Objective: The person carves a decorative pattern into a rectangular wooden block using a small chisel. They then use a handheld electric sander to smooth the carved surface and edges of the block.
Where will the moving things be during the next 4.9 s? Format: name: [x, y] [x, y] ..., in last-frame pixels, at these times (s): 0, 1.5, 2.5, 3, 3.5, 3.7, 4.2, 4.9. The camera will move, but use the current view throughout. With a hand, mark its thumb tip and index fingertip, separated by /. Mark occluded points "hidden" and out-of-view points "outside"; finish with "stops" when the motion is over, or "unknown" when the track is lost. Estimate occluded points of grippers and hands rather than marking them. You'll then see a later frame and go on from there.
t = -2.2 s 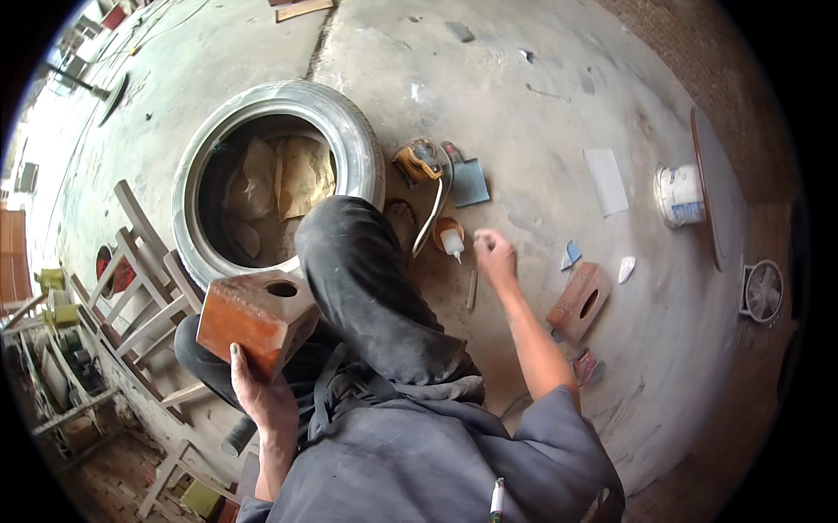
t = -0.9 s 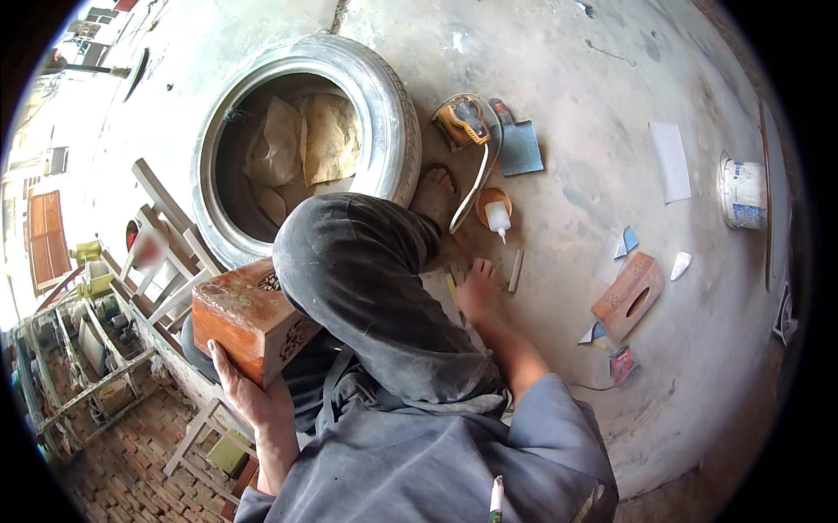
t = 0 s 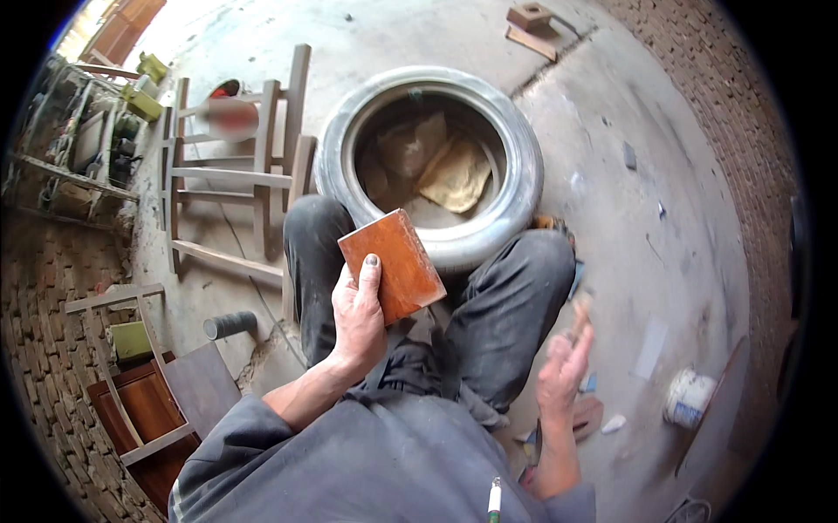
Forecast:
reddish-brown carved wooden box: [392, 267] [405, 302] stops
small wooden-handled chisel: [577, 318] [457, 370] [452, 366] [462, 357] [452, 357] [451, 347] [450, 347] [450, 335]
left hand: [370, 262]/[378, 250] [382, 290]/[395, 279] [402, 307]/[399, 291] stops
right hand: [562, 339]/[573, 311] [457, 396]/[457, 360] [453, 390]/[453, 358] [459, 382]/[462, 348] [450, 381]/[452, 347] [451, 373]/[452, 338] [452, 373]/[451, 338] [451, 363]/[451, 328]

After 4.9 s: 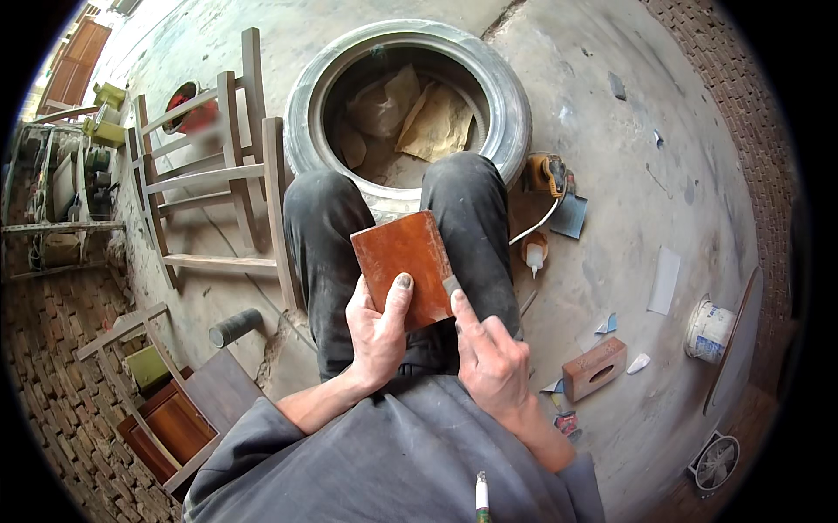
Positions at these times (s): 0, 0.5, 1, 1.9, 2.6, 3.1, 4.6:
reddish-brown carved wooden box: [403, 269] [403, 270] [403, 272] [400, 267] [399, 263] [406, 271] [417, 279]
small wooden-handled chisel: [458, 299] [457, 291] [458, 296] [462, 315] [451, 281] [453, 311] [454, 249]
right hand: [464, 329]/[459, 292] [465, 321]/[458, 282] [464, 323]/[458, 288] [470, 356]/[469, 313] [463, 320]/[459, 280] [466, 353]/[459, 312] [470, 294]/[462, 249]

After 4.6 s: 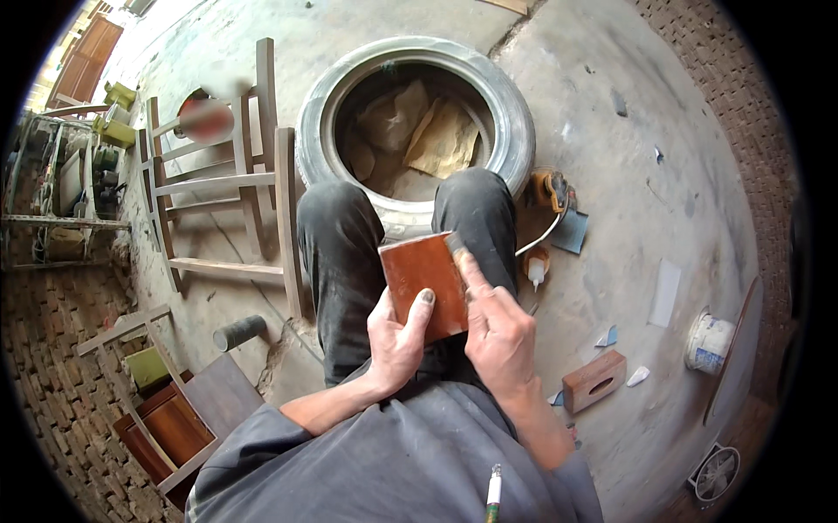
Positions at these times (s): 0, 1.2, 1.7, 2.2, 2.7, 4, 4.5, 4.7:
reddish-brown carved wooden box: [426, 286] [429, 302] [426, 304] [423, 311] stops
small wooden-handled chisel: [462, 258] [361, 341] [401, 310] [418, 296] [408, 282] [383, 290] [396, 297] [383, 294]
left hand: [423, 286]/[419, 269] [450, 292]/[437, 292] [446, 297]/[426, 297] [443, 308]/[423, 308] [443, 318]/[429, 313] [442, 320]/[420, 315] [442, 321]/[428, 316] [442, 322]/[429, 316]
right hand: [476, 301]/[470, 257] [515, 336]/[485, 312] [521, 352]/[480, 337] [510, 364]/[472, 349] [519, 345]/[474, 346] [495, 361]/[452, 354] [502, 363]/[463, 354] [493, 364]/[455, 354]

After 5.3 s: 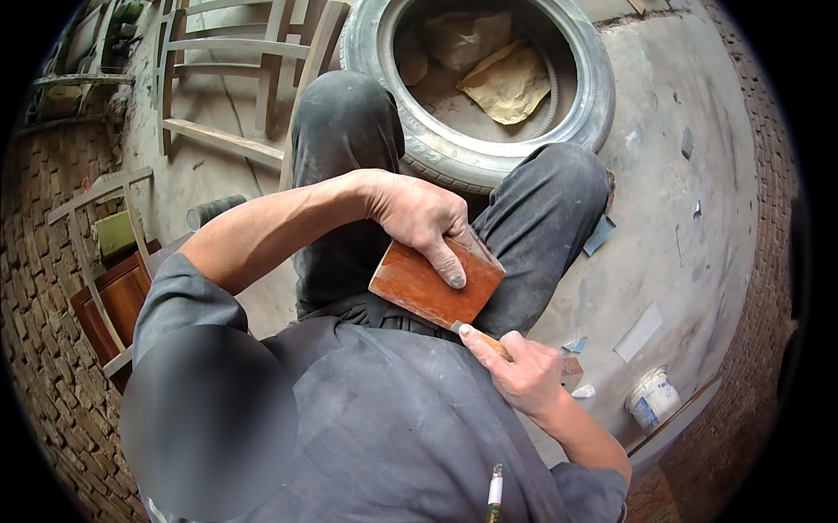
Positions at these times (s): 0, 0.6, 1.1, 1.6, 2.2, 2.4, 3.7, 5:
reddish-brown carved wooden box: [436, 277] [439, 278] [440, 272] [412, 188] [447, 151] [456, 138] [453, 208] [448, 230]
small wooden-handled chisel: [484, 341] [463, 345] [459, 351] [530, 331] [542, 313] [542, 313] hidden hidden
left hand: [455, 291]/[444, 272] [471, 289]/[440, 272] [468, 285]/[434, 266] [376, 170]/[384, 159] [434, 147]/[434, 128] [441, 123]/[448, 110] [433, 217]/[451, 185] [425, 233]/[430, 195]
right hand: [494, 355]/[463, 332] [477, 352]/[452, 324] [469, 338]/[446, 314] [513, 305]/[512, 304] [581, 189]/[609, 173] [587, 190]/[610, 174] [578, 173]/[583, 77] [545, 179]/[536, 80]

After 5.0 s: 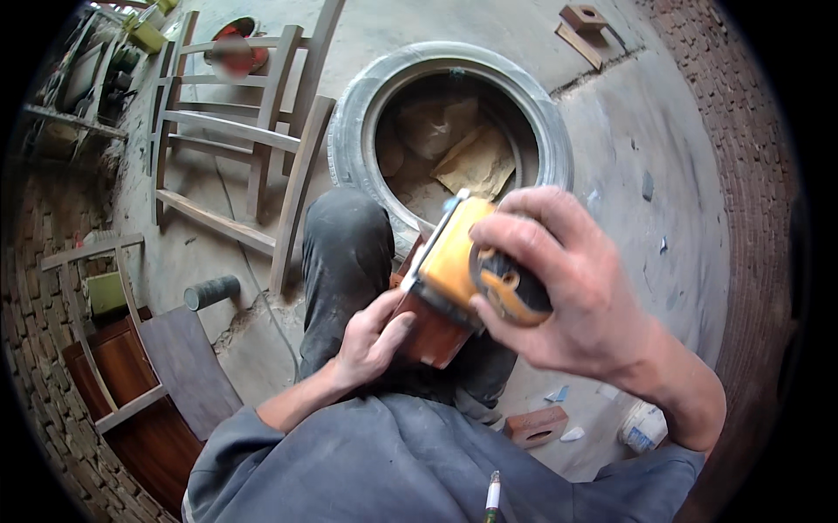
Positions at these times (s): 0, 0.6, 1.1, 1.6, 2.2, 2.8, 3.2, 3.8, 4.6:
reddish-brown carved wooden box: [429, 320] [446, 267] [447, 265] [441, 275] [450, 244] [451, 242] [447, 277] [443, 285] [441, 286]
yellow electric palm sander: [469, 261] [436, 223] [398, 265] [383, 275] [392, 358] [349, 377] [377, 274] [363, 312] [347, 315]
left hand: [412, 325]/[413, 293] [442, 309]/[455, 291] [446, 308]/[458, 289] [445, 312]/[456, 297] [447, 303]/[459, 286] [450, 303]/[463, 285] [449, 332]/[455, 310] [446, 330]/[453, 307] [445, 342]/[456, 320]
right hand: [499, 294]/[491, 236] [485, 208]/[479, 151] [476, 250]/[462, 199] [474, 264]/[460, 215] [500, 346]/[483, 320] [468, 353]/[446, 323] [464, 257]/[443, 212] [457, 287]/[448, 248] [474, 299]/[459, 261]

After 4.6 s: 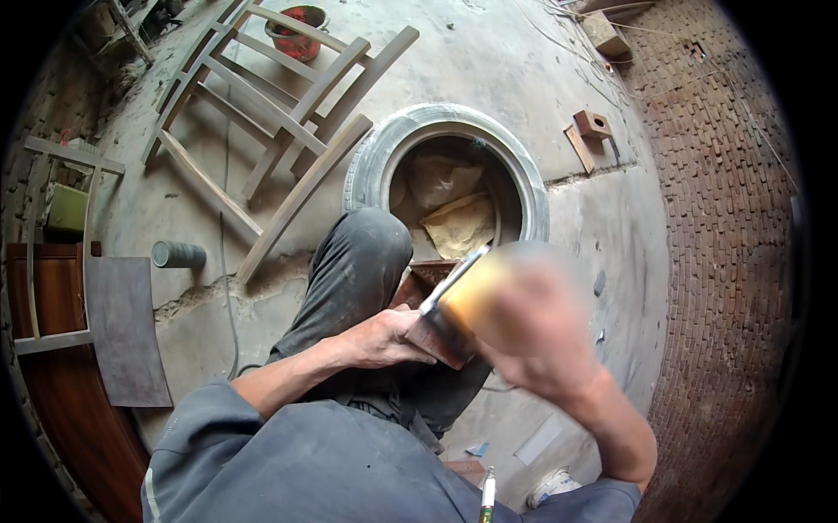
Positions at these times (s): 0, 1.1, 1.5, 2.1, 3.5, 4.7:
reddish-brown carved wooden box: [435, 315] [426, 292] [433, 298] [436, 308] [439, 307] [444, 306]
yellow electric palm sander: [471, 297] [457, 319] [469, 317] [485, 313] [489, 309] [504, 335]
right hand: [488, 323]/[491, 290] [477, 340]/[479, 313] [488, 341]/[491, 314] [498, 338]/[503, 312] [506, 329]/[512, 304] [513, 361]/[517, 341]

